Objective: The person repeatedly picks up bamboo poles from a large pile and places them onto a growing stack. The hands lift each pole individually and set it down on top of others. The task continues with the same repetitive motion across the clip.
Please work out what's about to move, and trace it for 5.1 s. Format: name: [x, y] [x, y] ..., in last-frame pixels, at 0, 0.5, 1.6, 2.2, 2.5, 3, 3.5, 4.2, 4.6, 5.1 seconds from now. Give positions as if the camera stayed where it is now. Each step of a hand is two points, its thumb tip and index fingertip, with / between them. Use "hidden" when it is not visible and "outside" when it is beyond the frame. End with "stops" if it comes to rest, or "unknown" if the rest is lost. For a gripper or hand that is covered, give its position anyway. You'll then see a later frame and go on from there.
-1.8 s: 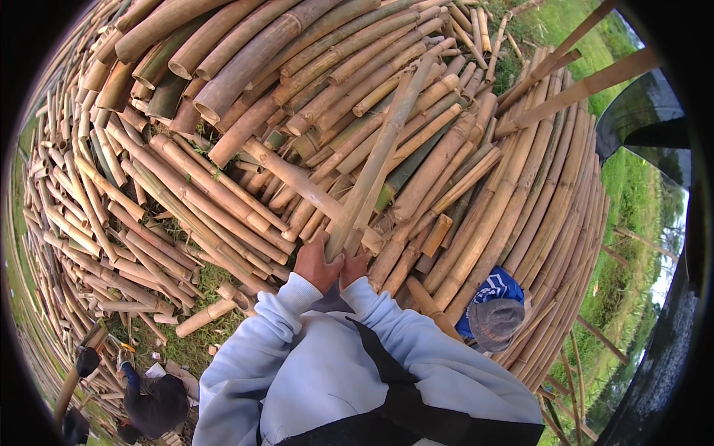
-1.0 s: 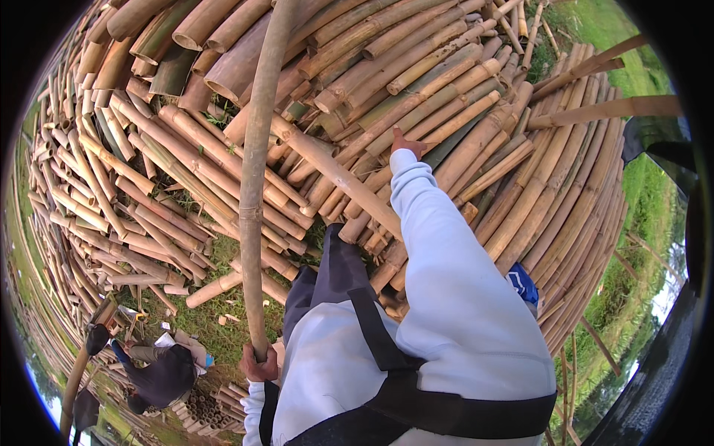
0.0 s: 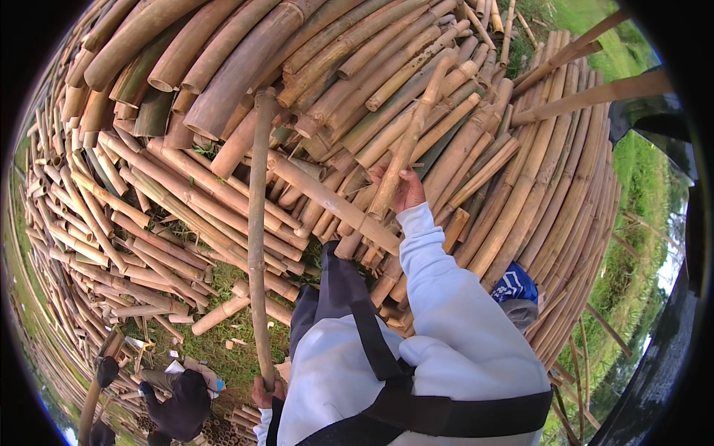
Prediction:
long slim grey-tan bamboo pole: [257, 229] [263, 230] [276, 234] [276, 235] [276, 235] [279, 234] [275, 236] [271, 234] [269, 235] [263, 242]
mottled yellow bamboo piece: [413, 134] [464, 107] hidden hidden hidden hidden hidden hidden hidden hidden
smooth yellow-tan bamboo piece: hidden [409, 115] [424, 83] [431, 102] [450, 100] hidden hidden hidden hidden hidden
pair of green and tan bamboo pieces: hidden hidden hidden hidden [410, 104] [410, 104] [408, 107] [435, 110] [437, 151] [424, 139]
left hand: [275, 380]/[268, 384] [282, 378]/[274, 384] [285, 374]/[278, 374] [284, 370]/[276, 369] [285, 368]/[278, 368] [284, 363]/[277, 364] [284, 367]/[277, 367] [273, 360]/[267, 360] [272, 356]/[265, 352] [268, 367]/[261, 365]
right hand: [403, 170]/[393, 163] [459, 154]/[447, 131] [385, 110]/[389, 115] [384, 139]/[394, 149] [383, 158]/[395, 152] [399, 92]/[407, 103] [375, 161]/[351, 158] [431, 166]/[414, 169] [445, 227]/[432, 227] [409, 206]/[440, 185]

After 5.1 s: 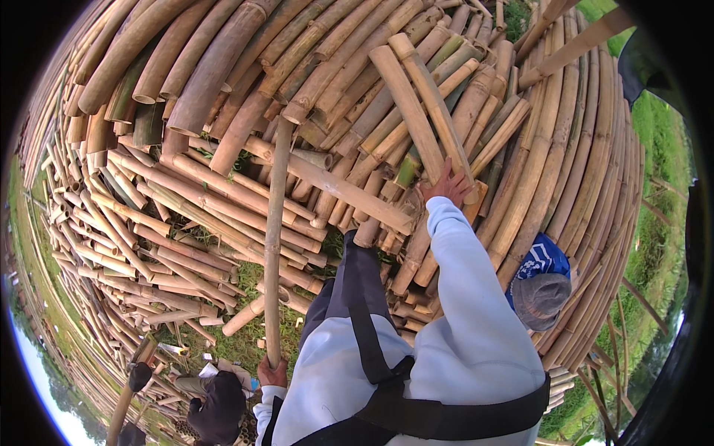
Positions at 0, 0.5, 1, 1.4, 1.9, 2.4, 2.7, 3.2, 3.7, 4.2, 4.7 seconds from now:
long slim grey-tan bamboo pole: [273, 234] [272, 235] [280, 232] [281, 232] [287, 231] [289, 244] [305, 227] [405, 157] [418, 166] [357, 137] [312, 213]
pair of green and tan bamboo pieces: [424, 109] [421, 104] [455, 99] hidden hidden hidden hidden hidden hidden hidden hidden
slim orange-tan bamboo piece: [430, 98] [430, 98] [430, 98] [430, 98] [430, 98] [436, 111] [442, 144] [434, 156] [423, 206] [454, 160] hidden
left hand: [285, 360]/[278, 358] [287, 366]/[280, 365] [290, 360]/[285, 360] [295, 352]/[289, 353] [295, 358]/[289, 359] [301, 374]/[294, 373] [295, 368]/[287, 366] [378, 238]/[371, 238] [387, 234]/[382, 243] [320, 287]/[313, 276] [302, 345]/[293, 348]
right hand: [419, 182]/[449, 155] [422, 180]/[447, 159] [431, 184]/[449, 172] outside [370, 158]/[387, 170] [416, 126]/[414, 130] [418, 178]/[421, 177] [413, 189]/[409, 187] [419, 198]/[399, 203] [399, 217]/[415, 207] [427, 7]/[441, 2]

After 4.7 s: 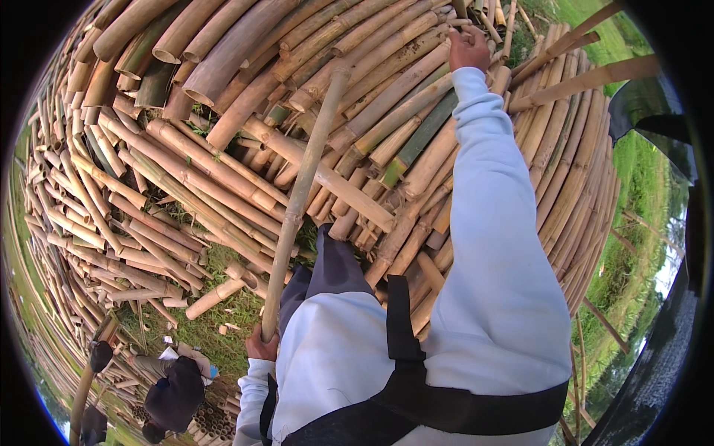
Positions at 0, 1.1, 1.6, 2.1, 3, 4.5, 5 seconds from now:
long slim grey-tan bamboo pole: [298, 201] [276, 223] [280, 223] [286, 236] [267, 226] [249, 228] [253, 229]
grey-green bamboo piece: [402, 114] [434, 107] outside hidden hidden hidden hidden
long thick purple-grey bamboo pole: [251, 28] [251, 28] [251, 28] outside [400, 90] [430, 135] [448, 111]
left hand: [276, 331]/[267, 334] [265, 354]/[257, 358] [272, 344]/[261, 342] [286, 342]/[272, 334] [261, 351]/[251, 344] [254, 362]/[244, 356] [254, 364]/[246, 361]
right hand: [450, 29]/[463, 27] [387, 151]/[402, 152] [391, 12]/[405, 14] [227, 49]/[252, 61] [395, 209]/[402, 191] [411, 192]/[438, 198] [420, 197]/[443, 191]

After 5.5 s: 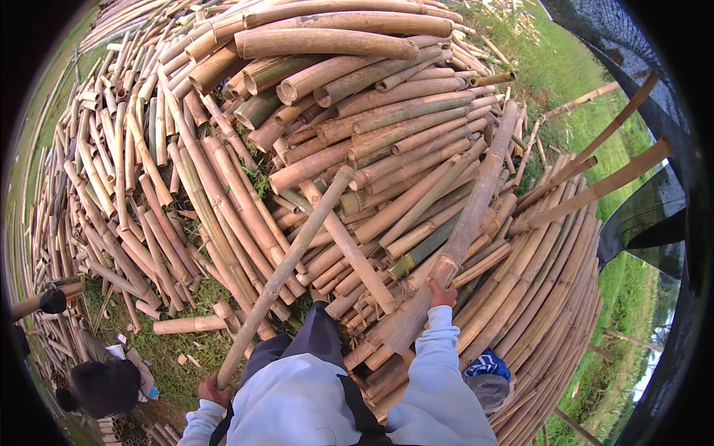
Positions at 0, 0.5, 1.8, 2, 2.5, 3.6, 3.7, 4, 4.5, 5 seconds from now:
long slim grey-tan bamboo pole: [281, 273] [275, 270] [215, 370] [213, 373] [200, 274] [268, 200] [271, 202] [281, 216] [256, 235] [158, 240]
long thick purple-grey bamboo pole: [474, 212] [485, 134] [208, 230] [185, 225] stops
left hand: [229, 389]/[221, 377] [238, 384]/[231, 375] outside outside/[268, 444] [246, 375]/[241, 371] outside outside outside [239, 392]/[234, 379] [206, 306]/[202, 291]
right hand: [430, 278]/[436, 275] [448, 269]/[464, 251] [211, 275]/[229, 254] [219, 270]/[230, 253] [233, 321]/[239, 312] [333, 313]/[336, 306] [334, 315]/[337, 309] [341, 327]/[344, 320] [302, 341]/[302, 332] [224, 299]/[223, 288]

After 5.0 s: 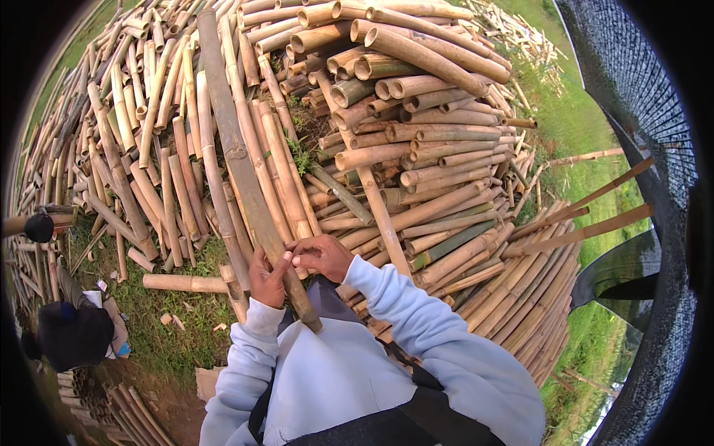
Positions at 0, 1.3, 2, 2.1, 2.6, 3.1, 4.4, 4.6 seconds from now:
long slim grey-tan bamboo pole: [243, 173] [142, 279] [171, 257] [173, 267] [180, 262] [183, 228] [457, 169] [462, 168]
short thick tan bamboo piece: [430, 59] [436, 79] [562, 82] [544, 74] hidden hidden hidden hidden
thick tan bamboo piece with dark marks: [441, 47] [441, 47] [441, 47] [441, 47] [435, 47] [445, 47] [459, 176] [460, 177]
left hand: [287, 251]/[280, 237] [190, 314]/[182, 315] [220, 342]/[211, 342] [226, 344]/[217, 345] [239, 343]/[219, 343] [239, 327]/[232, 329] [448, 202]/[440, 200] [459, 191]/[449, 192]
right hand: [302, 249]/[299, 239] [428, 76]/[417, 79] [549, 82]/[545, 92] [488, 44]/[485, 50] [384, 19]/[364, 43] [420, 22]/[407, 31] [426, 227]/[416, 222] [427, 226]/[416, 222]

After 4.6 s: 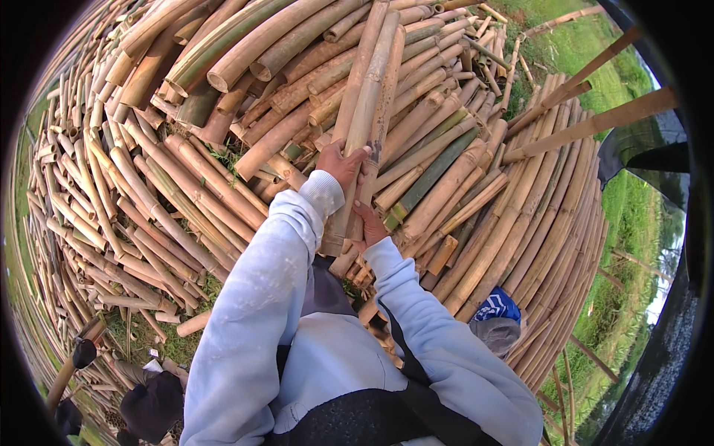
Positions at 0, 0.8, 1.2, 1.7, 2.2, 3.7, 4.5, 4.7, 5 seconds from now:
long slim grey-tan bamboo pole: [364, 111] [353, 121] [256, 91] [158, 174] [127, 210] [167, 252] [173, 256] [171, 254] [168, 246]
thick tan bamboo piece with dark marks: [383, 111] [377, 124] [442, 69] hidden hidden hidden hidden hidden hidden
thin pinkish bamboo piece: [353, 84] [344, 110] [377, 84] [488, 138] stops
smooth peach-coloured bamboo piece: hidden hidden hidden [391, 145] [391, 145] [462, 92] hidden hidden hidden
thick pinkish-tan bamboo pole: [268, 37] [268, 37] [268, 37] [268, 37] [268, 37] [268, 37] [282, 15] [277, 17] [275, 21]
left hand: [369, 148]/[363, 150] [353, 164]/[347, 163] [258, 219]/[248, 217] [221, 314]/[213, 318] [203, 324]/[196, 327] [214, 337]/[208, 338] [235, 335]/[230, 341] stops
right hand: [356, 202]/[350, 195] [344, 206]/[346, 192] [411, 126]/[425, 116] [411, 150]/[432, 158] [455, 182]/[479, 187] [438, 128]/[452, 136] [240, 47]/[294, 36] [240, 50]/[287, 29] [235, 65]/[270, 37]

